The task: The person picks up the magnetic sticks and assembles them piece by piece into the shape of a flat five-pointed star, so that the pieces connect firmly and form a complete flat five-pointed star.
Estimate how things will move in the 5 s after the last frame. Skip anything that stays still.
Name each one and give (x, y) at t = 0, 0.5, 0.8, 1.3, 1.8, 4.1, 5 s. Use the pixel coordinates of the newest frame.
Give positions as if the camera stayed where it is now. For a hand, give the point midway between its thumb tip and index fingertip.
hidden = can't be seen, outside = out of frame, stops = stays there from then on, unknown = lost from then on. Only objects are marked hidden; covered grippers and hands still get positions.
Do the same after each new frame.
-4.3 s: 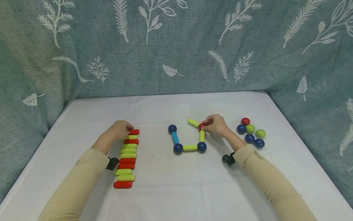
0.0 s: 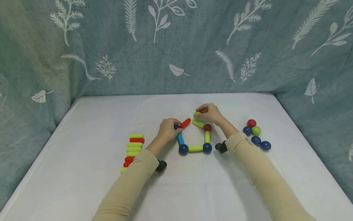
red magnetic stick: (186, 123) (186, 123) (186, 123) (185, 123) (182, 124) (177, 133) (177, 133)
green magnetic ball: (197, 115) (192, 116) (192, 117) (192, 117) (187, 118) (181, 125) (181, 125)
lime green magnetic stick: (136, 136) (136, 136) (136, 136) (136, 136) (136, 136) (145, 123) (185, 117)
left hand: (175, 126) (175, 126) (175, 126) (175, 126) (172, 129) (139, 124) (178, 117)
right hand: (189, 113) (186, 114) (197, 125) (200, 126) (202, 133) (203, 139) (204, 139)

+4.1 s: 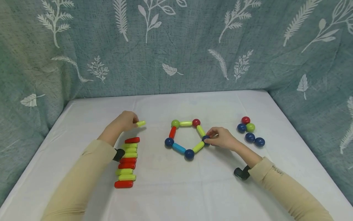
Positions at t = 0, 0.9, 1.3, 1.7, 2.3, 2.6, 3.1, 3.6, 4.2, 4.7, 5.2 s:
red magnetic stick: (173, 133) (173, 133) (173, 133) (173, 133) (176, 144) (180, 147) stops
green magnetic ball: (175, 124) (175, 124) (175, 124) (175, 124) (169, 135) (171, 140) stops
lime green magnetic stick: (140, 124) (180, 116) (180, 117) (164, 133) stops
red magnetic stick: (132, 141) (132, 141) (132, 141) (132, 141) (132, 141) (132, 141) (132, 141) (133, 140) (134, 139) (162, 123) (169, 124)
left hand: (134, 124) (172, 116) (173, 117) (171, 121) (165, 136) (165, 141) (166, 142) (154, 131) (128, 137) (154, 124) (161, 124)
right hand: (198, 138) (199, 138) (199, 138) (198, 136) (195, 122) (192, 120) stops

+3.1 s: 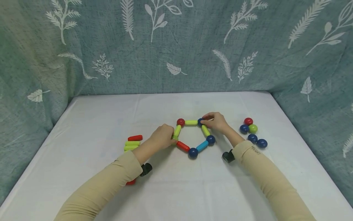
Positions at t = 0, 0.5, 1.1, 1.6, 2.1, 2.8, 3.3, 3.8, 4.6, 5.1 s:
red magnetic stick: (183, 146) (183, 146) (183, 146) (183, 146) (183, 146) (183, 146) (177, 144) (175, 137) stops
green magnetic ball: (174, 139) (173, 140) (173, 140) (173, 140) (173, 140) (173, 141) (171, 134) (177, 128) stops
lime green magnetic stick: (167, 132) (167, 132) (167, 132) (167, 132) (167, 132) (169, 128) (170, 125) (182, 120) stops
red magnetic stick: (135, 138) (136, 138) (137, 137) (165, 122) (172, 123) (171, 124) (178, 121) (192, 120) stops
left hand: (168, 141) (157, 130) (131, 135) (157, 122) (164, 123) (166, 139) (166, 133) (171, 126) stops
right hand: (194, 119) (195, 119) (194, 119) (194, 119) (194, 119) (193, 119) (199, 127) (204, 141) (227, 121) (239, 116)

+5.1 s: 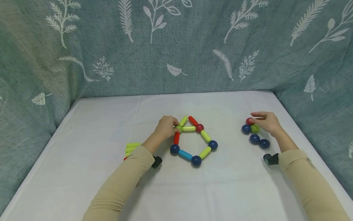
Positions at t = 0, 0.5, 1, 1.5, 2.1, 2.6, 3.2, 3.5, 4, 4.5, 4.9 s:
red magnetic stick: (176, 139) (176, 139) (176, 139) (176, 139) (176, 139) (176, 139) (176, 139) (176, 139) (176, 139) (179, 153) (181, 151)
green magnetic ball: (179, 129) (179, 129) (180, 131) (180, 132) (180, 131) (180, 132) (180, 132) (180, 132) (179, 132) (173, 142) (173, 144)
lime green magnetic stick: (184, 122) (184, 122) (184, 122) (184, 122) (184, 122) (184, 122) (184, 122) (184, 122) (184, 122) (170, 133) (168, 135)
red magnetic stick: (193, 121) (193, 121) (193, 121) (193, 121) (193, 121) (193, 121) (193, 121) (193, 121) (193, 121) (178, 127) (172, 127)
red magnetic ball: (250, 122) (250, 121) (235, 112) (198, 113) (189, 115) (189, 116) (189, 117) (189, 117) (189, 117) (168, 124) (161, 126)
left hand: (173, 127) (173, 127) (174, 129) (174, 130) (174, 130) (174, 130) (174, 130) (174, 130) (174, 131) (167, 144) (166, 145)
right hand: (241, 116) (243, 119) (226, 111) (191, 112) (182, 115) (183, 119) (195, 124) (206, 139) (207, 146) (203, 132) (198, 124)

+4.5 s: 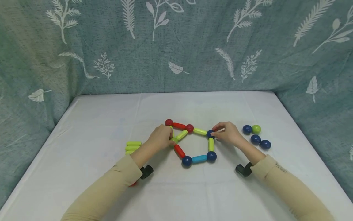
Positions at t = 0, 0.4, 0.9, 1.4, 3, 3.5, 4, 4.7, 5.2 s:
lime green magnetic stick: (171, 131) (169, 133) (166, 136) stops
red magnetic stick: (179, 126) (173, 126) stops
red magnetic ball: (169, 123) (162, 125) (160, 126) (160, 126) (160, 126) (160, 126) (159, 129) stops
lime green magnetic stick: (133, 144) (133, 144) (133, 144) (135, 143) (186, 120) stops
left hand: (167, 142) (167, 144) (157, 139) (129, 141) (178, 120) (177, 120) (159, 126) stops
right hand: (204, 131) (199, 123) (198, 122) (198, 122) (197, 125) (197, 125) (197, 125) (201, 139) (202, 145)

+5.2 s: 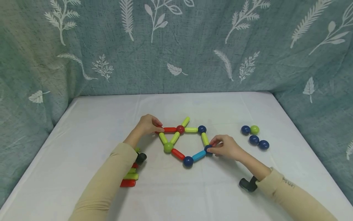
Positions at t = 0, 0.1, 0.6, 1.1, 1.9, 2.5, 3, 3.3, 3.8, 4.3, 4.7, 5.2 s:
red magnetic stick: (178, 155) (179, 155) (191, 155) (201, 152) stops
green magnetic ball: (168, 148) (169, 148) (179, 157) (191, 158) stops
lime green magnetic stick: (163, 138) (164, 139) (168, 154) (179, 161) stops
red magnetic stick: (170, 130) (170, 131) (165, 143) (170, 152) stops
red magnetic ball: (158, 130) (158, 132) (156, 151) (166, 163) stops
lime green magnetic stick: (186, 122) (185, 121) (171, 126) (167, 133) stops
lime green magnetic stick: (137, 150) (137, 150) (137, 150) (137, 150) (135, 150) (133, 149) (135, 144) (154, 129) (172, 125) stops
left hand: (156, 128) (155, 130) (154, 149) (162, 161) (137, 147) (125, 148) (127, 142) (145, 127) (162, 123) (164, 124) (170, 140) (166, 162)
right hand: (201, 147) (202, 145) (200, 130) (197, 123) stops

